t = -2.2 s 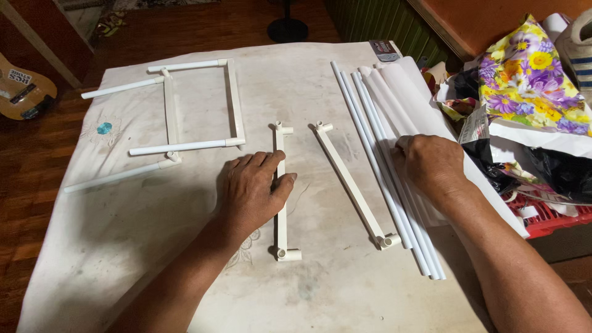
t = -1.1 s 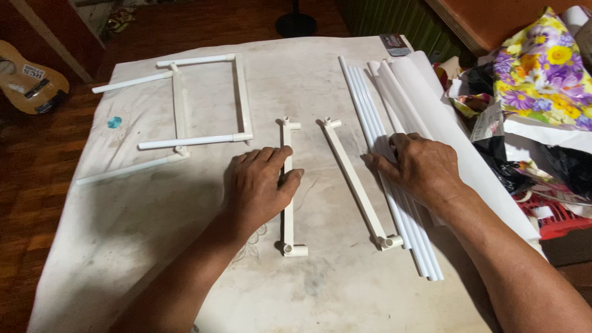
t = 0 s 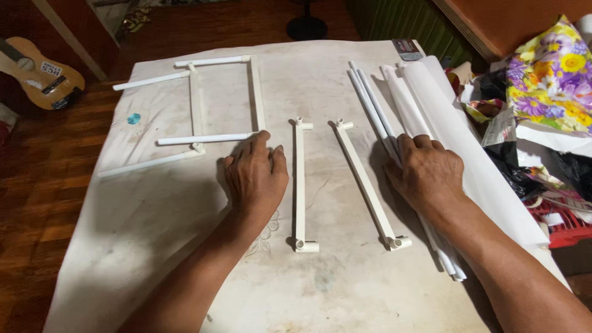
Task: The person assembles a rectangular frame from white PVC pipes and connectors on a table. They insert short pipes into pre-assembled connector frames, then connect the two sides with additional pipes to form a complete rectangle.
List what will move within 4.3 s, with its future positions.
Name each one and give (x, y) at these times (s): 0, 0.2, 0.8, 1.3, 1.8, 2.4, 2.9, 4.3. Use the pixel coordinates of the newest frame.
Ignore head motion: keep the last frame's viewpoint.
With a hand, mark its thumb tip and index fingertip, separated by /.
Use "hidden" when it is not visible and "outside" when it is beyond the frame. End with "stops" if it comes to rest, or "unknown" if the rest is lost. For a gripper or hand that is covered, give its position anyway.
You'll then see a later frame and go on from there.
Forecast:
U-shaped frame of connector bar and two short pipes: (257, 95) (256, 96) (252, 98) (250, 97) (262, 101) (262, 105) (267, 107) (278, 125)
cream plastic connector bar: (300, 185) (300, 185) (300, 185) (300, 185) (300, 185) (300, 185) (300, 185) (318, 176)
bunch of long white pipes: (400, 170) (392, 168) (393, 157) stops
left hand: (279, 149)/(267, 136) (260, 142)/(254, 147) (243, 135)/(243, 145) (241, 135)/(244, 144) (250, 129)/(240, 139) (245, 132)/(241, 138) (259, 138)/(252, 142) (294, 161)/(281, 170)
right hand: (386, 166)/(404, 147) (376, 171)/(383, 146) (289, 163)/(285, 137) (260, 150)/(253, 133) (260, 155)/(262, 138) (296, 150)/(296, 127) (317, 153)/(316, 135) (319, 169)/(322, 154)

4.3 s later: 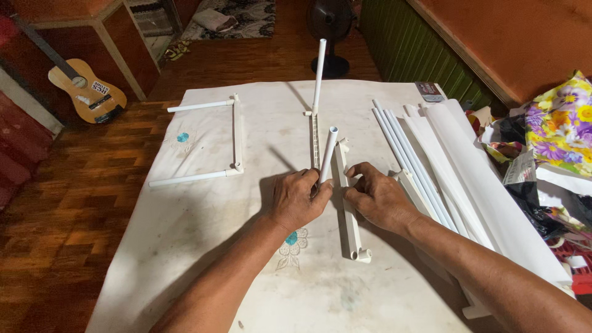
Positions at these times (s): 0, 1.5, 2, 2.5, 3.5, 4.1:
U-shaped frame of connector bar and two short pipes: (315, 150) (317, 155) (329, 193) (335, 212) (337, 182) (335, 184)
cream plastic connector bar: (348, 199) (361, 171) (391, 200) (403, 216) (440, 118) (324, 147)
left hand: (328, 183)/(315, 190) (331, 180)/(328, 170) (294, 165)/(270, 146) (302, 168)/(291, 151) (287, 160)/(279, 165) (287, 160)/(279, 167)
right hand: (350, 192)/(352, 179) (352, 180)/(350, 172) (395, 219)/(386, 202) (408, 242)/(396, 221) (458, 131)/(441, 99) (328, 158)/(323, 129)

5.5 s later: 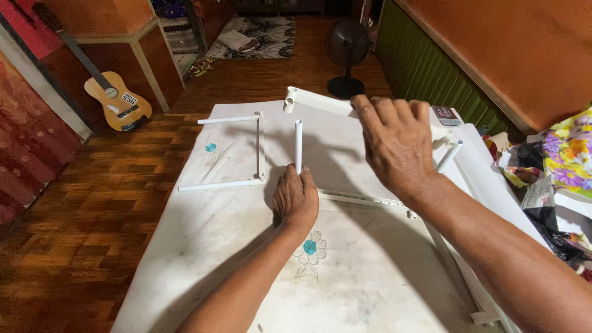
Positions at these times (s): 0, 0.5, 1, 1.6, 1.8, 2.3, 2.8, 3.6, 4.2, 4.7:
cream plastic connector bar: (366, 111) (380, 111) (381, 113) (382, 115) (383, 117) (385, 113) (383, 117) (383, 117) (380, 115) (379, 113)
right hand: (370, 117)/(359, 98) (380, 120)/(363, 98) (383, 122)/(365, 102) (378, 127)/(368, 104) (377, 128)/(369, 101) (381, 130)/(370, 97) (378, 132)/(369, 100) (343, 127)/(343, 97) (299, 128)/(315, 97) (299, 126)/(303, 98)

